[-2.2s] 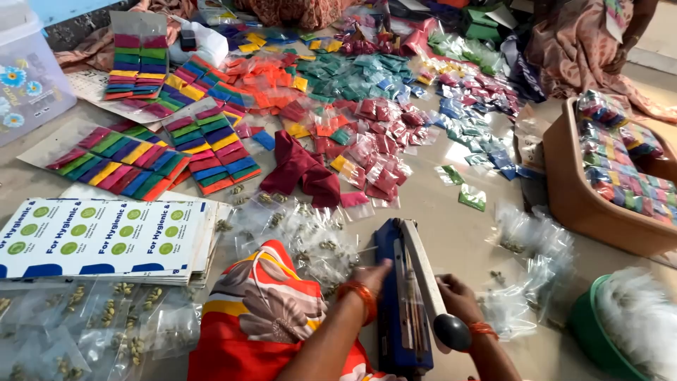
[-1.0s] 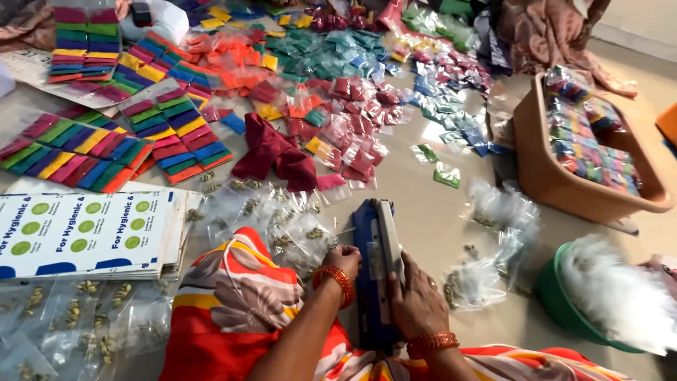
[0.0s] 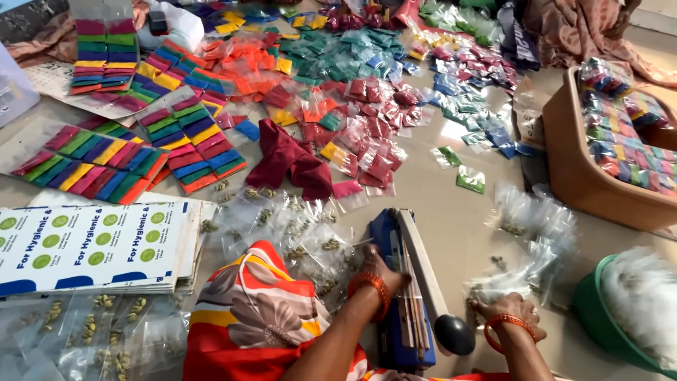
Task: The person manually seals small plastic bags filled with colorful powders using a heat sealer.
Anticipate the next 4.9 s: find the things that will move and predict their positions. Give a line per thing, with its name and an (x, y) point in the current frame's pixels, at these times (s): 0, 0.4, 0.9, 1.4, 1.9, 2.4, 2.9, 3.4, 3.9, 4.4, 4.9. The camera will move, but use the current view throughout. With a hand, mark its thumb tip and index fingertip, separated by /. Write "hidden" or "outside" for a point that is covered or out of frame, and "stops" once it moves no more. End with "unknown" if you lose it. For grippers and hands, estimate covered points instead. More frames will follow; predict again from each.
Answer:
blue heat sealer with lever arm: (409, 286) (409, 286) (409, 286) (409, 286) (409, 286) (401, 279) (395, 285) (409, 289) stops
small clear bag of cardamom: hidden (480, 300) (462, 299) (411, 281) (403, 278) (395, 271) (387, 280) (398, 271) hidden hidden hidden
small clear bag of cardamom: hidden hidden hidden hidden hidden hidden hidden hidden (464, 296) (460, 301) (437, 289)
left hand: (409, 277)/(373, 247) (399, 263)/(383, 265) (398, 257)/(395, 259) (398, 255)/(390, 265) (399, 267)/(390, 268) (395, 261)/(388, 261) (382, 263)/(371, 266) (405, 268)/(373, 246) (404, 286)/(373, 254) (401, 257)/(397, 260) (385, 258)/(382, 265)
right hand: (470, 303)/(511, 303) (480, 287)/(494, 292) (481, 287)/(481, 285) (433, 272)/(427, 270) (451, 254)/(445, 246) (416, 285)/(428, 253) (412, 288)/(423, 268) (465, 291)/(500, 291) (470, 284)/(496, 282) (448, 298)/(480, 297) (460, 265)/(457, 263)

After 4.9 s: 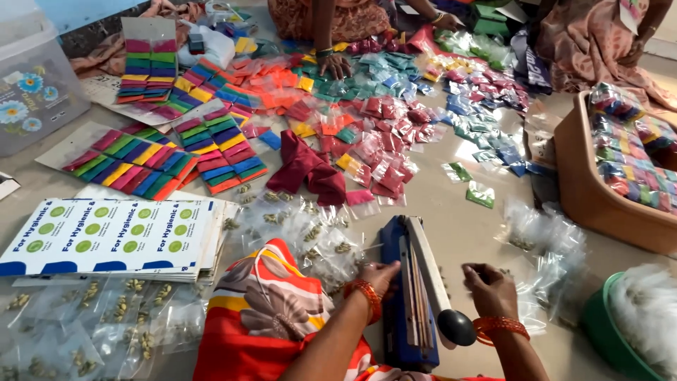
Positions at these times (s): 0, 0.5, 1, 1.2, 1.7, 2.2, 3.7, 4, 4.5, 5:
small clear bag of cardamom: (442, 284) (415, 292) (407, 280) (412, 279) (412, 279) (411, 277) hidden hidden hidden hidden
left hand: (395, 261)/(392, 268) (412, 277)/(402, 274) (404, 270)/(399, 270) (386, 262)/(385, 265) (388, 266)/(386, 268) (398, 262)/(394, 267) (338, 213)/(339, 214) (350, 213)/(347, 217) (357, 210)/(349, 214) (358, 213)/(349, 217)
right hand: (467, 268)/(465, 267) (464, 270)/(455, 267) (425, 299)/(438, 266) (431, 301)/(446, 277) (462, 276)/(443, 274) (430, 261)/(433, 258) (480, 248)/(482, 251) (466, 233)/(475, 236) (467, 202)/(465, 215) (467, 191)/(467, 201)

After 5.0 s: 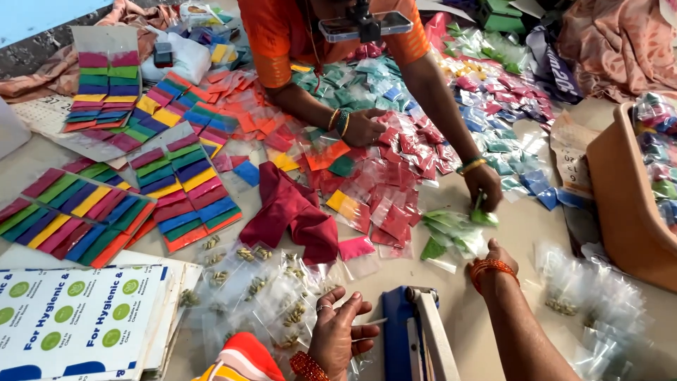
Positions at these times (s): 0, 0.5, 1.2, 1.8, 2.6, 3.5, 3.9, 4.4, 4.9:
bunch of green powder packets: (451, 235) (438, 231) (440, 237) (457, 292) (458, 315) stops
green powder packet: hidden hidden hidden hidden hidden (500, 370) (498, 371) outside outside
left hand: (354, 295)/(343, 292) (357, 299)/(345, 294) (357, 298)/(344, 292) (359, 296)/(344, 291) (361, 293)/(347, 287) (355, 297)/(340, 293) (372, 318)/(367, 305) outside/(448, 366) outside/(435, 370)
right hand: (493, 239)/(492, 249) (458, 209)/(492, 239) (462, 241)/(468, 240) (481, 283)/(482, 279) (488, 303)/(498, 310) outside/(523, 367) (526, 372)/(515, 366) outside/(528, 375) outside/(502, 372)

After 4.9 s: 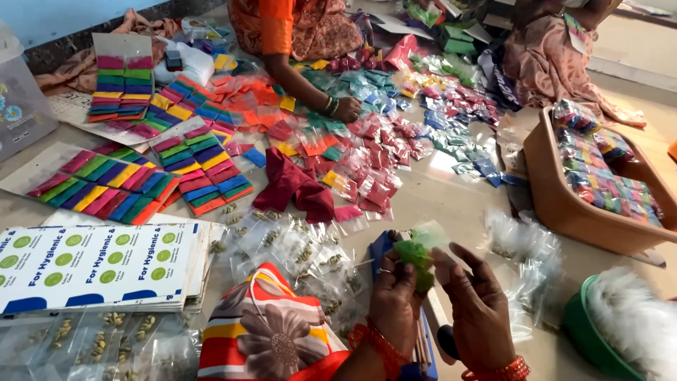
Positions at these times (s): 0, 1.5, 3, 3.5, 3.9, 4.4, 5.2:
green powder packet: (419, 262) (440, 307) (401, 299) (396, 299) (390, 298) (395, 296) (399, 290)
left hand: (411, 267)/(413, 253) (436, 283)/(430, 280) (398, 287)/(385, 284) (397, 289)/(382, 287) (389, 288)/(379, 291) (383, 285)/(375, 291) (389, 269)/(371, 273)
right hand: (461, 268)/(452, 246) (454, 303)/(447, 289) (443, 290)/(440, 281) (410, 325)/(426, 288) (401, 331)/(422, 285) (427, 309)/(434, 291) (418, 281)/(420, 274)

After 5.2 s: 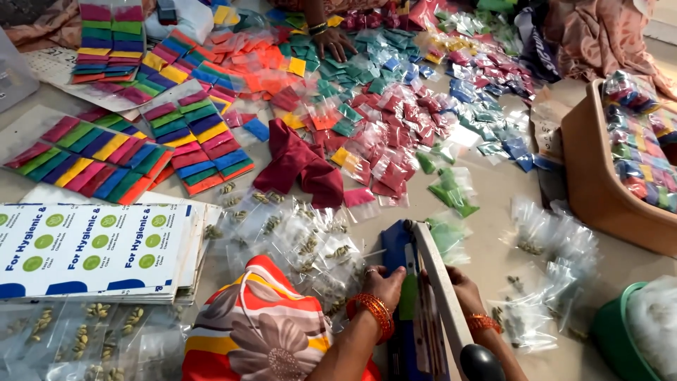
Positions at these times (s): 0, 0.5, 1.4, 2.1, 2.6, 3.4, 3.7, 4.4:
green powder packet: (410, 288) (410, 288) (408, 289) (367, 281) (355, 276) (341, 287) stops
green powder packet: hidden hidden hidden hidden hidden (454, 296) (451, 297) (405, 301)
left hand: (402, 268)/(382, 269) (402, 276)/(388, 278) (406, 285)/(402, 280) (361, 281)/(359, 272) (365, 276)/(332, 261) (374, 273)/(342, 255) (399, 276)/(390, 276) (403, 283)/(389, 279)
right hand: (431, 279)/(434, 270) (448, 314)/(446, 299) (445, 287)/(438, 279) (470, 288)/(464, 293) (445, 245)/(468, 245) (457, 277)/(462, 277) (458, 277)/(469, 266) (453, 281)/(449, 282)

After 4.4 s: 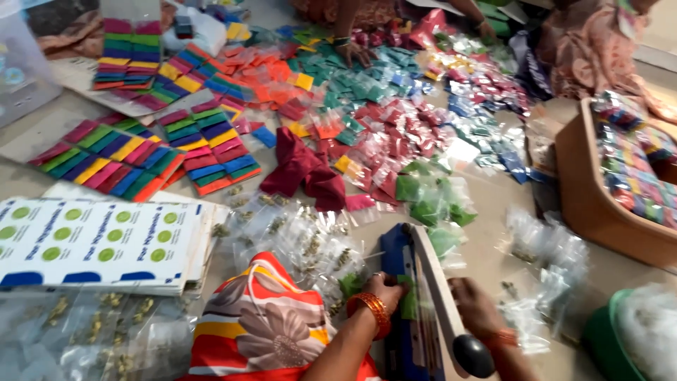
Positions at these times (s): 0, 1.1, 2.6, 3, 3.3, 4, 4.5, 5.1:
green powder packet: (409, 297) (408, 291) (407, 291) (406, 289) (388, 264) hidden hidden (359, 286)
green powder packet: hidden hidden hidden hidden hidden (465, 288) (473, 282) (439, 261)
left hand: (408, 283)/(394, 280) (387, 276)/(383, 273) (403, 281)/(392, 280) (411, 280)/(401, 279) (390, 258)/(386, 259) (367, 254)/(341, 242) (386, 261)/(379, 255) (442, 289)/(438, 253)
right hand: (456, 282)/(452, 283) (422, 316)/(443, 290) (446, 311)/(442, 297) (438, 303)/(434, 293) (454, 264)/(455, 261) (475, 284)/(481, 283) (499, 287)/(489, 272) (473, 253)/(460, 248)

